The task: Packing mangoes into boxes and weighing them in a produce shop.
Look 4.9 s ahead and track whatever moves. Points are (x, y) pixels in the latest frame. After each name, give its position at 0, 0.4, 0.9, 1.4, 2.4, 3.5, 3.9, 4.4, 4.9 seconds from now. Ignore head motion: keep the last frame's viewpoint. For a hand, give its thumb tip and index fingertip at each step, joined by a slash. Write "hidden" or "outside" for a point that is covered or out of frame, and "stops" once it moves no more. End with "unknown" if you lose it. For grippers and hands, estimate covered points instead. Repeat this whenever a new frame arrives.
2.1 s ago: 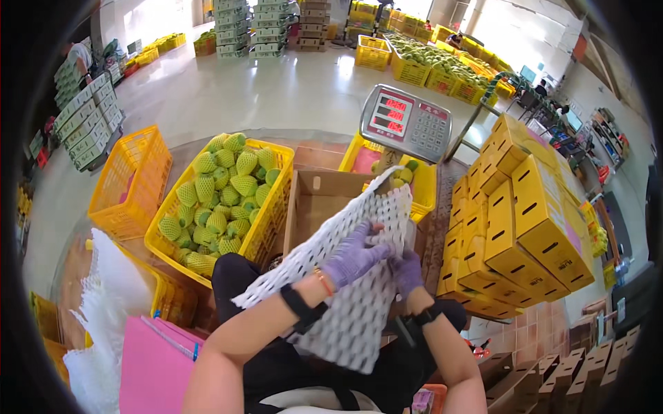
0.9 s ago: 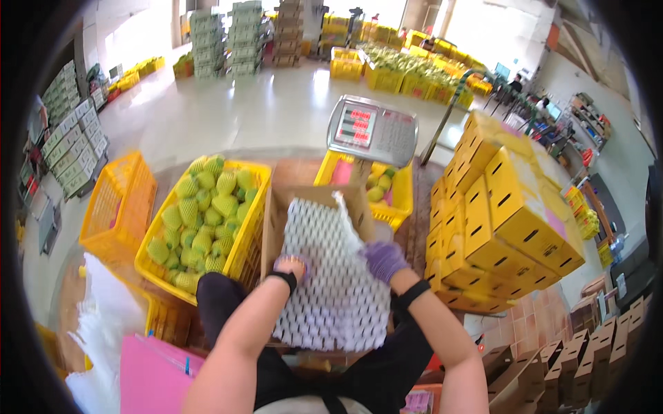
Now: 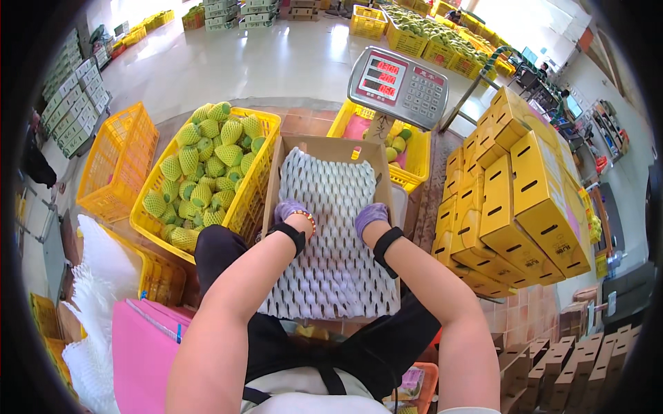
white foam mesh sheet: (329, 236) (332, 232) (312, 294) stops
pink liner sheet: (143, 357) (143, 357) (143, 357) (139, 381) (343, 235) (343, 234) (346, 229) (335, 221) (335, 221)
left hand: (302, 230)/(300, 224) (323, 308)/(325, 300) (239, 305)/(236, 280) (185, 380)/(173, 375) (409, 168)/(403, 169) (302, 273)/(305, 263) (316, 280)/(308, 269) (210, 224)/(203, 212) (220, 221)/(203, 208)
right hand: (366, 226)/(367, 225) (385, 232)/(391, 207) (415, 256)/(424, 222) (409, 248)/(420, 217) (355, 263)/(359, 235) (383, 244)/(378, 225) (386, 253)/(387, 230) (366, 324)/(368, 306) (366, 316)/(349, 296)

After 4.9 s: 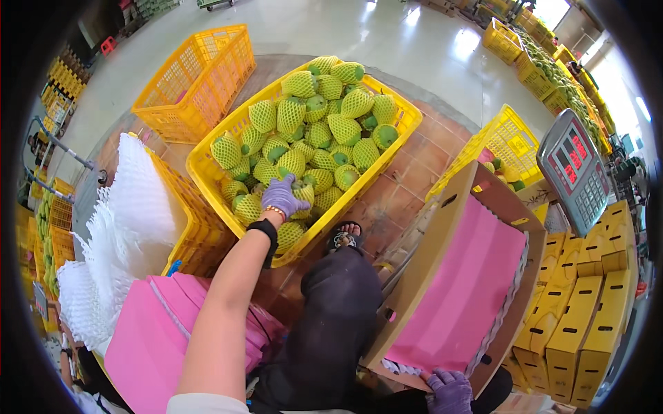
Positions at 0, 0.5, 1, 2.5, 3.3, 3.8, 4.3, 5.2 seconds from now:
green mango in yellow net: (298, 197) (338, 137) (468, 312) (466, 358) stops
green mango in yellow net: hidden hidden hidden (293, 189) (370, 290) (475, 352) (423, 337) (416, 332)
left hand: (306, 207)/(289, 180) (299, 115)/(353, 119) (488, 344)/(485, 310) (313, 186)/(303, 160) (330, 312)/(377, 254) (488, 382)/(510, 328) (231, 175)/(212, 172) (231, 197)/(209, 190)
right hand: (432, 395)/(429, 373) (426, 390)/(433, 369) (453, 359)/(517, 340) (418, 367)/(446, 335) (420, 363)/(458, 343) (508, 367)/(482, 330) (410, 347)/(444, 320) (401, 348)/(417, 312)

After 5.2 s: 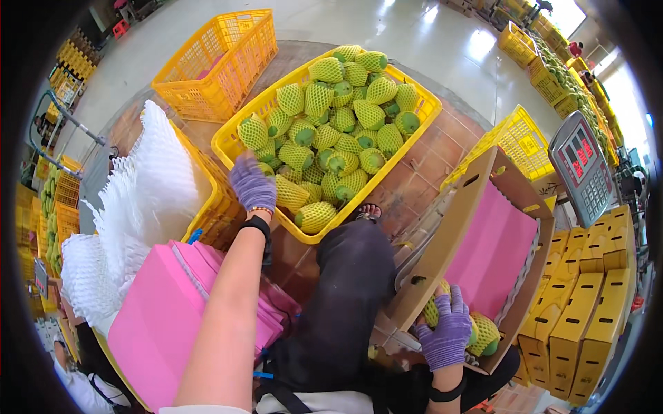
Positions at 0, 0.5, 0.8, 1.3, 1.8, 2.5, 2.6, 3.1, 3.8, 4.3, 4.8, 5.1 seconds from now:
green mango in yellow net: (315, 216) (315, 219) (323, 192) (499, 293) (493, 305) (492, 305) (493, 304) (498, 302) stops
green mango in yellow net: hidden hidden hidden hidden hidden (329, 164) (332, 157) (463, 268) (473, 292) (473, 291) (472, 291) (486, 302)
green mango in yellow net: hidden hidden hidden hidden hidden hidden hidden hidden hidden hidden (349, 158) (445, 193)
left hand: (258, 170)/(236, 161) (318, 225)/(330, 201) (314, 179)/(329, 172) (497, 271)/(498, 254) (342, 183)/(342, 158) (335, 180)/(309, 158) (342, 171)/(319, 150) (436, 273)/(466, 232) (399, 103)/(384, 96) (356, 189)/(335, 182) (344, 160)/(335, 156) (422, 232)/(445, 156)
right hand: (422, 321)/(440, 285) (419, 324)/(439, 286) (418, 322)/(438, 284) (475, 310)/(508, 273) (488, 325)/(500, 295) (487, 325)/(499, 293) (490, 324)/(502, 293) (453, 292)/(478, 257) (469, 309)/(487, 278) (468, 307)/(487, 276) (466, 307)/(486, 278) (474, 314)/(514, 268)

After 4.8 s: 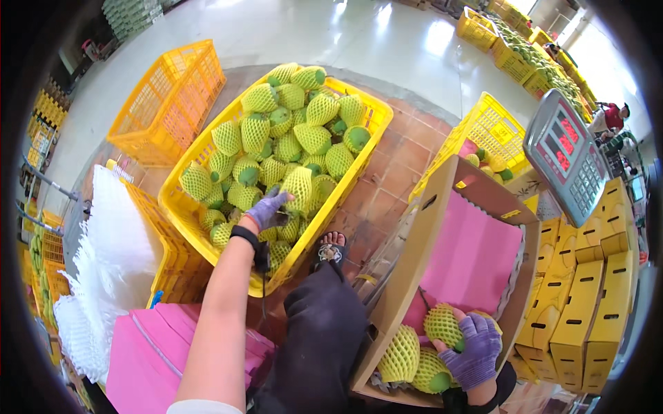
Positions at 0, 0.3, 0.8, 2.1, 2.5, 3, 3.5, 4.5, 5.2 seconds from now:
green mango in yellow net: (399, 355) (399, 355) (399, 355) (399, 355) (399, 355) (390, 362) (395, 369) stops
green mango in yellow net: (444, 327) (459, 342) (459, 342) (459, 342) (459, 342) (459, 342) (444, 330) (449, 341) (449, 341)
green mango in yellow net: (297, 190) (369, 252) (466, 370) (420, 294) (421, 310) (417, 309) (408, 323) (418, 326) (418, 326)
green mango in yellow net: (196, 182) (196, 182) (196, 182) (196, 182) (196, 182) (196, 182) (196, 182) (196, 182) (234, 155)
left hand: (290, 195)/(284, 190) (343, 305)/(364, 202) outside/(491, 316) (397, 296)/(408, 241) (400, 315)/(435, 292) (395, 321)/(430, 295) (384, 335)/(424, 310) (317, 197)/(310, 181) (227, 141)/(236, 141)
right hand: (439, 344)/(460, 310) (435, 372)/(484, 314) (483, 393)/(457, 346) (418, 314)/(442, 284) (423, 356)/(447, 334) (386, 383)/(401, 346) (428, 349)/(451, 322) (463, 362)/(488, 342) (490, 353)/(523, 326)

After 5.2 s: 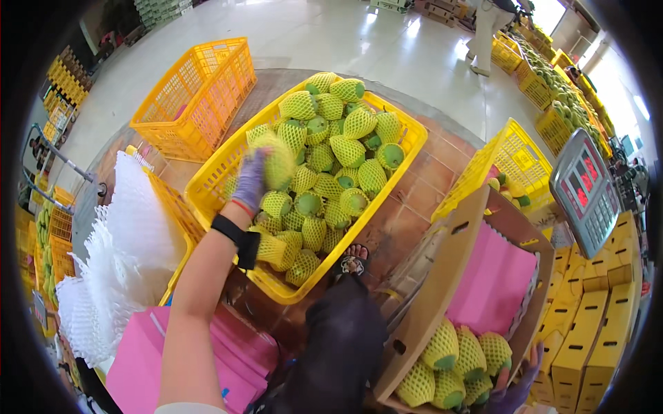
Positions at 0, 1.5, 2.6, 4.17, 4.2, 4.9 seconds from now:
green mango in yellow net: (273, 161) (501, 314) (511, 320) stops
green mango in yellow net: (259, 135) (271, 189) (436, 322) (485, 312) stops
left hand: (267, 146)/(274, 146) (249, 172)/(276, 175) (448, 280)/(471, 296) (206, 68)/(228, 57) (205, 73)/(226, 64) (281, 176)/(266, 160)
right hand: (502, 370)/(533, 347) (498, 332)/(511, 297) (515, 305)/(486, 326) outside outside (400, 398)/(403, 382)

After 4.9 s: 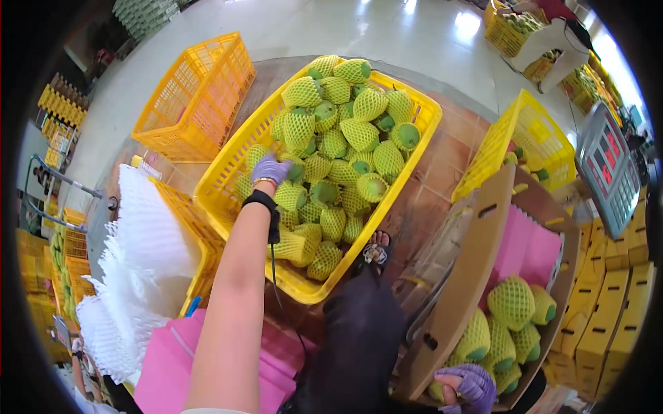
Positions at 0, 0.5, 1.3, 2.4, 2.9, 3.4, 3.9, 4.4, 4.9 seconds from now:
green mango in yellow net: hidden (289, 167) (510, 354) (527, 352) (527, 346) (489, 324) (515, 377) (437, 284) (412, 255)
left hand: (293, 167)/(275, 153) (298, 173)/(285, 155) (477, 388)/(540, 329) (514, 384)/(530, 306) (519, 364)/(524, 305) (436, 305)/(447, 263) (503, 390)/(517, 329) (432, 267)/(446, 242) (394, 231)/(421, 224)
right hand: (432, 398)/(436, 381) (437, 400)/(437, 383) (538, 349)/(535, 320) (553, 366)/(536, 341) (562, 359)/(541, 334) (519, 384)/(510, 368) (513, 406)/(519, 376) outside outside

